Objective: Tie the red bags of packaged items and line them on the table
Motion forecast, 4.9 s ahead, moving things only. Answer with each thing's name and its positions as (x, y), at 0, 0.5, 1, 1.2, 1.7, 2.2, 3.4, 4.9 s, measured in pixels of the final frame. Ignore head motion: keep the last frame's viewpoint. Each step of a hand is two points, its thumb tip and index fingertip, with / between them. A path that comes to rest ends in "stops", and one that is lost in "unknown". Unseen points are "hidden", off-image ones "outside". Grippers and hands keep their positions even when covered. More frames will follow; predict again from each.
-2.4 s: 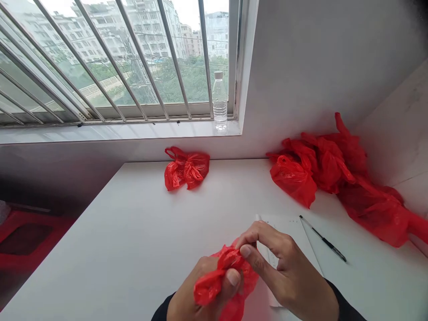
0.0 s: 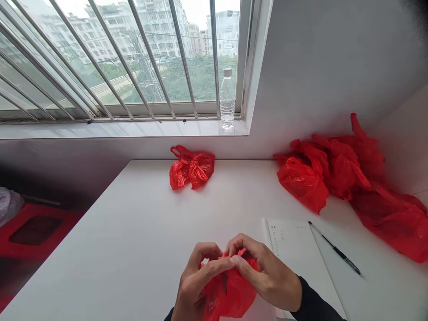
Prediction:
red plastic bag of packaged items: (231, 291) (238, 280) (237, 278) (236, 274) (240, 272) (239, 257) (230, 202) (226, 177)
left hand: (225, 277)/(238, 264) (223, 288)/(234, 263) (210, 287)/(219, 264) (201, 275)/(216, 262) (208, 270)/(221, 251) (222, 244)/(226, 247) (238, 212)/(236, 199) (205, 181)/(200, 176)
right hand: (233, 259)/(231, 264) (243, 243)/(236, 246) (261, 235)/(255, 236) (267, 234)/(260, 235) (270, 232)/(262, 230) (278, 237)/(271, 224) (264, 248)/(259, 242) unknown

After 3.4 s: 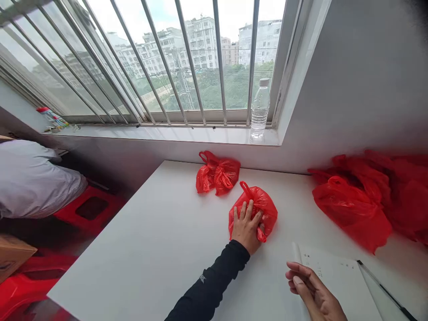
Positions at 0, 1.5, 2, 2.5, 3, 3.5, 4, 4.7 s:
red plastic bag of packaged items: (256, 212) (254, 185) stops
red plastic bag of packaged items: (226, 176) (227, 174) (216, 212) (257, 272) (264, 288) (268, 285) (275, 284) (281, 292)
left hand: (264, 225)/(263, 210) (230, 186)/(226, 180) (203, 223)/(200, 212) (236, 278)/(256, 265) (232, 263)/(239, 260) (237, 262)/(241, 262) (236, 263)/(234, 256) (227, 276)/(226, 274)

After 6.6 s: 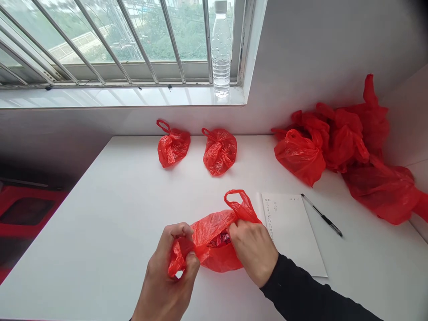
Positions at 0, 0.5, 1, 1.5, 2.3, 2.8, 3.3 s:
red plastic bag of packaged items: (219, 241) (219, 246) (215, 253) (215, 249) (221, 252) (227, 250) (226, 250)
left hand: (194, 244)/(192, 240) (192, 233)/(195, 253) (197, 239)/(187, 246) (200, 234)/(195, 242) (207, 238)/(203, 247) (219, 239)/(216, 246) (217, 237)/(213, 244)
right hand: (245, 237)/(234, 242) (238, 255)/(232, 261) (234, 245)/(227, 246) (237, 239)/(225, 236) (240, 249)/(242, 259) (248, 248)/(243, 251) (242, 240)/(235, 238)

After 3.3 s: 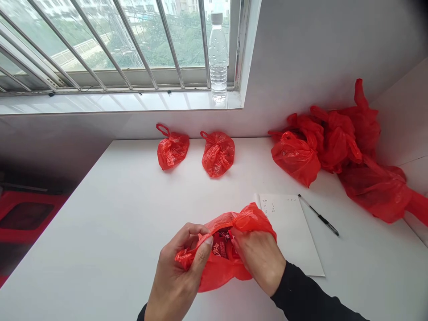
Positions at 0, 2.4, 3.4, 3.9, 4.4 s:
red plastic bag of packaged items: (224, 250) (223, 258) (227, 264) (224, 264) (222, 265)
left hand: (214, 236)/(211, 243) (208, 244)/(211, 254) (219, 245)/(220, 255) (216, 241)/(217, 252) (210, 243)/(213, 246)
right hand: (241, 241)/(234, 239) (254, 250)/(244, 257) (227, 256)/(225, 262) (222, 244)/(215, 251) (227, 253)/(220, 258)

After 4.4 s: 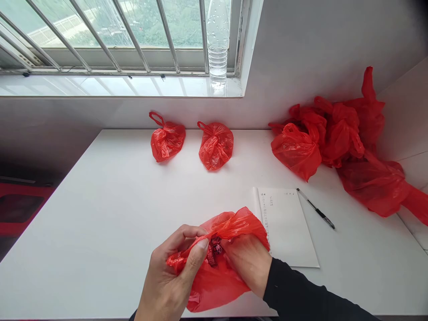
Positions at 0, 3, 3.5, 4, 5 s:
red plastic bag of packaged items: (219, 261) (211, 266) (213, 272) (215, 279) (218, 259)
right hand: (223, 248)/(216, 252) (237, 254)/(230, 254) unknown

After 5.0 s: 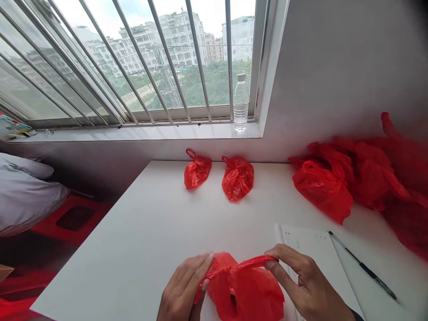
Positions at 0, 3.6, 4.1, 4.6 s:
red plastic bag of packaged items: (242, 289) (214, 174) (218, 175) (218, 175)
red plastic bag of packaged items: (197, 172) (197, 172) (192, 176) (223, 245)
left hand: (206, 281)/(215, 256) (220, 183)/(217, 175) (186, 179)/(182, 176) (200, 243)/(203, 252)

